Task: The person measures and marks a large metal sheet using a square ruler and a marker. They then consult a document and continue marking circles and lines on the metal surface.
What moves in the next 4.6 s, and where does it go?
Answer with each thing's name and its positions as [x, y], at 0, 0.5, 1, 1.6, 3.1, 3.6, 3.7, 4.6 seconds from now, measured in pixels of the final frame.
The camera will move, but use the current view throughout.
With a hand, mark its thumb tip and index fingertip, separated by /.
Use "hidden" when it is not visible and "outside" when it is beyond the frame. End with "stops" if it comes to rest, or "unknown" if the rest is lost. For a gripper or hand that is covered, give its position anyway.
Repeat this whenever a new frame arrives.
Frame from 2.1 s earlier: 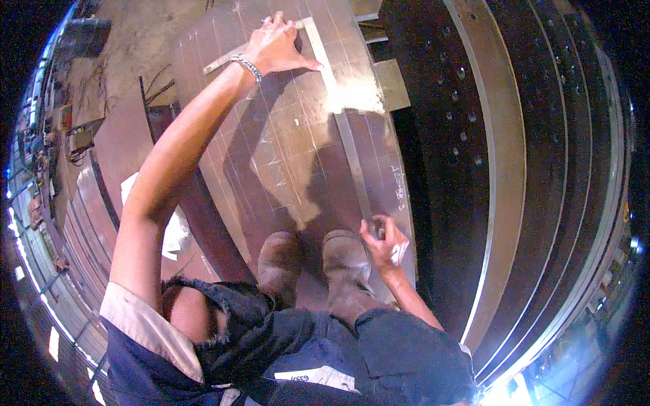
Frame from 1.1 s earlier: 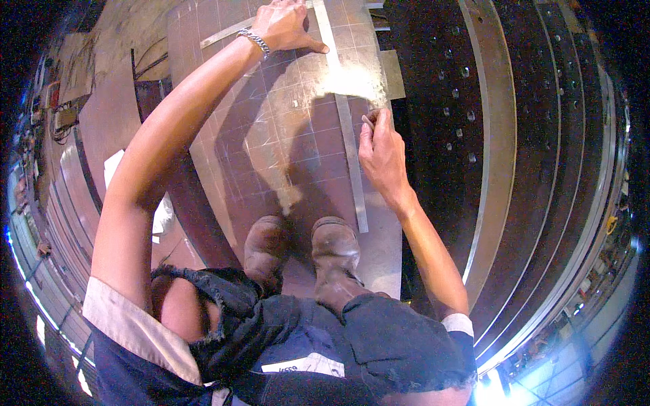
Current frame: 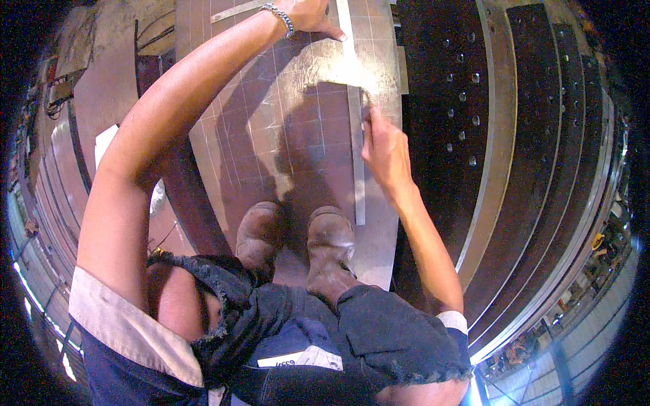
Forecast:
L-shaped steel square ruler: [351, 77] [354, 76] [344, 77] [342, 76] [334, 76] [335, 80] [335, 81] [340, 70]
small white chalk marker: [380, 148] [391, 176] [376, 194] [360, 213] hidden hidden hidden hidden
left hand: [341, 41]/outside [329, 20]/outside [288, 8]/outside [281, 9]/outside outside outside outside outside
right hand: [369, 126]/[372, 121] [394, 184]/[401, 181] [359, 207]/[363, 195] [349, 214]/[363, 210] [446, 318]/[449, 312] [341, 200]/[362, 196] [345, 207]/[361, 201] [345, 206]/[358, 203]

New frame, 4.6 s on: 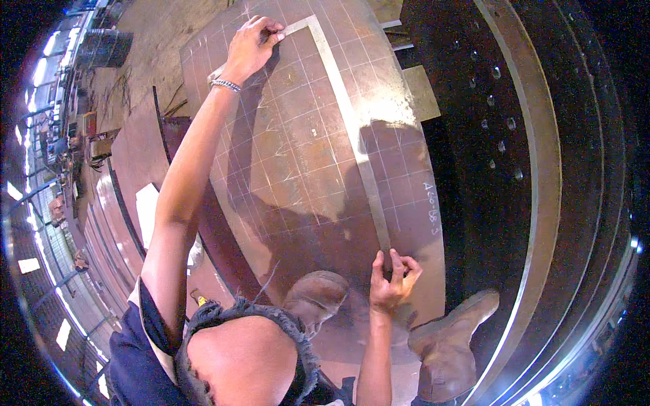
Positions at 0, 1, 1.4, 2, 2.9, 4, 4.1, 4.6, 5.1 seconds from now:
left hand: [281, 34]/[278, 26] [279, 33]/[276, 27] [277, 33]/[273, 27] [279, 34]/[269, 30] [281, 33]/[278, 26] [329, 62]/[274, 34] stops
right hand: [382, 255]/[394, 250] [382, 254]/[394, 250] [382, 253]/[394, 249] [381, 252]/[394, 248] [381, 252]/[395, 248] [382, 251]/[394, 248] [382, 251]/[394, 248] [400, 232]/[411, 216] [389, 186]/[391, 180]

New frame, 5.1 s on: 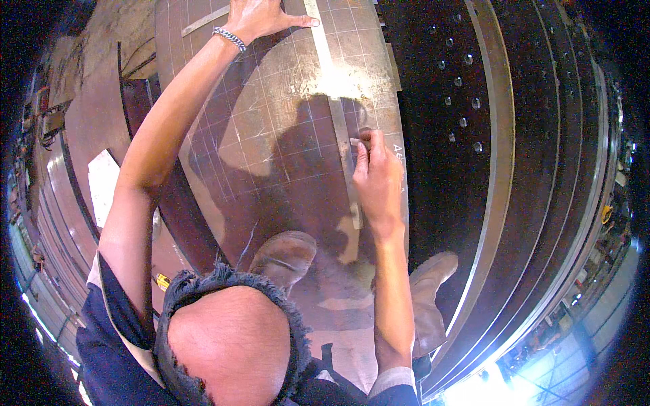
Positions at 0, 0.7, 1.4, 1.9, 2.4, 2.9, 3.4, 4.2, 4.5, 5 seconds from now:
L-shaped steel square ruler: [329, 75] [331, 78] [323, 80] [315, 73] [302, 84] [305, 80] [301, 81] stops
left hand: [315, 26]/outside [317, 26]/outside outside outside [230, 3]/outside [231, 7]/outside [239, 8]/outside [229, 9]/outside stops
right hand: [363, 146]/[365, 140] [363, 183]/[363, 170] [339, 212]/[352, 205] [335, 213]/[346, 207] [327, 210]/[340, 207] stops

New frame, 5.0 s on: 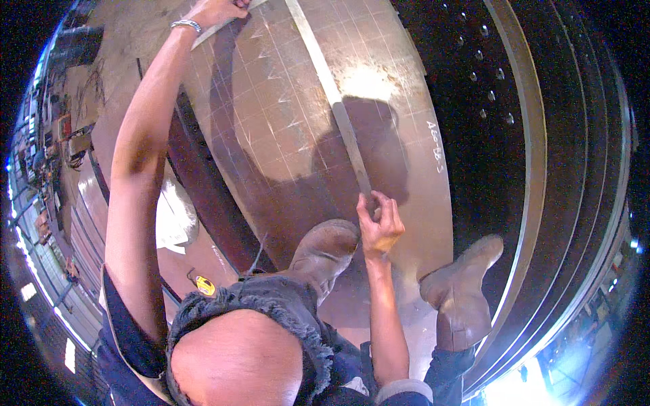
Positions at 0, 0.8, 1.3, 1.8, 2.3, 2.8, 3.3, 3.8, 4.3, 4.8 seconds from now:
left hand: [244, 14]/[245, 2] [242, 14]/[244, 2] [241, 14]/[241, 3] [243, 13]/[241, 2] [244, 15]/[243, 4] [279, 16]/outside outside outside outside outside

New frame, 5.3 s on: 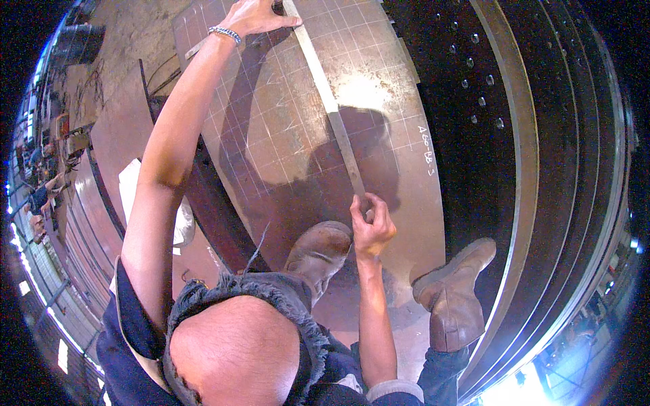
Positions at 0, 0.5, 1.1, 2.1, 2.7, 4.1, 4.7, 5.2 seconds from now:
small white chalk marker: hidden hidden [366, 151] hidden hidden [354, 128] [386, 128] [416, 129]
left hand: [297, 24]/[274, 6] [302, 38]/[275, 7] [301, 37]/[272, 8] [302, 36]/[272, 2] [304, 36]/outside [301, 36]/outside [302, 35]/outside [281, 17]/outside
right hand: [357, 198]/[369, 196] [357, 201]/[371, 197] [370, 163]/[375, 151] [361, 165]/[361, 164] [370, 181]/[378, 168] [359, 132]/[363, 123] [354, 133]/[355, 129] [402, 146]/[411, 145]

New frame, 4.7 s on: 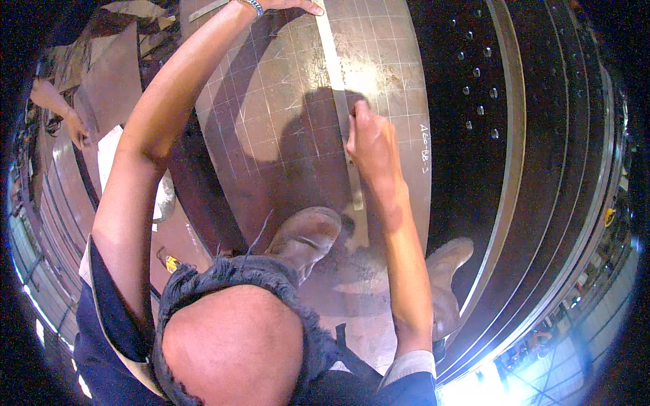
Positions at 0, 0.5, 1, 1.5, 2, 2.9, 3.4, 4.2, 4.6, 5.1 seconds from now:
L-shaped steel square ruler: [333, 67] [332, 69] [332, 68] [300, 64] [183, 128] [220, 383] [212, 362] [215, 365] [190, 382] [151, 361]
small white chalk marker: [391, 121] [421, 127] hidden hidden hidden hidden hidden hidden hidden hidden
left hand: [317, 14]/outside outside outside outside unknown
right hand: [356, 121]/[358, 118] [405, 142]/[414, 142] [521, 301]/[528, 295] [468, 302]/[472, 290] [350, 185]/[355, 153] [339, 161]/[344, 130] [344, 160]/[352, 128] [347, 191]/[348, 183] [323, 262]/[325, 254] [288, 281]/[280, 249]

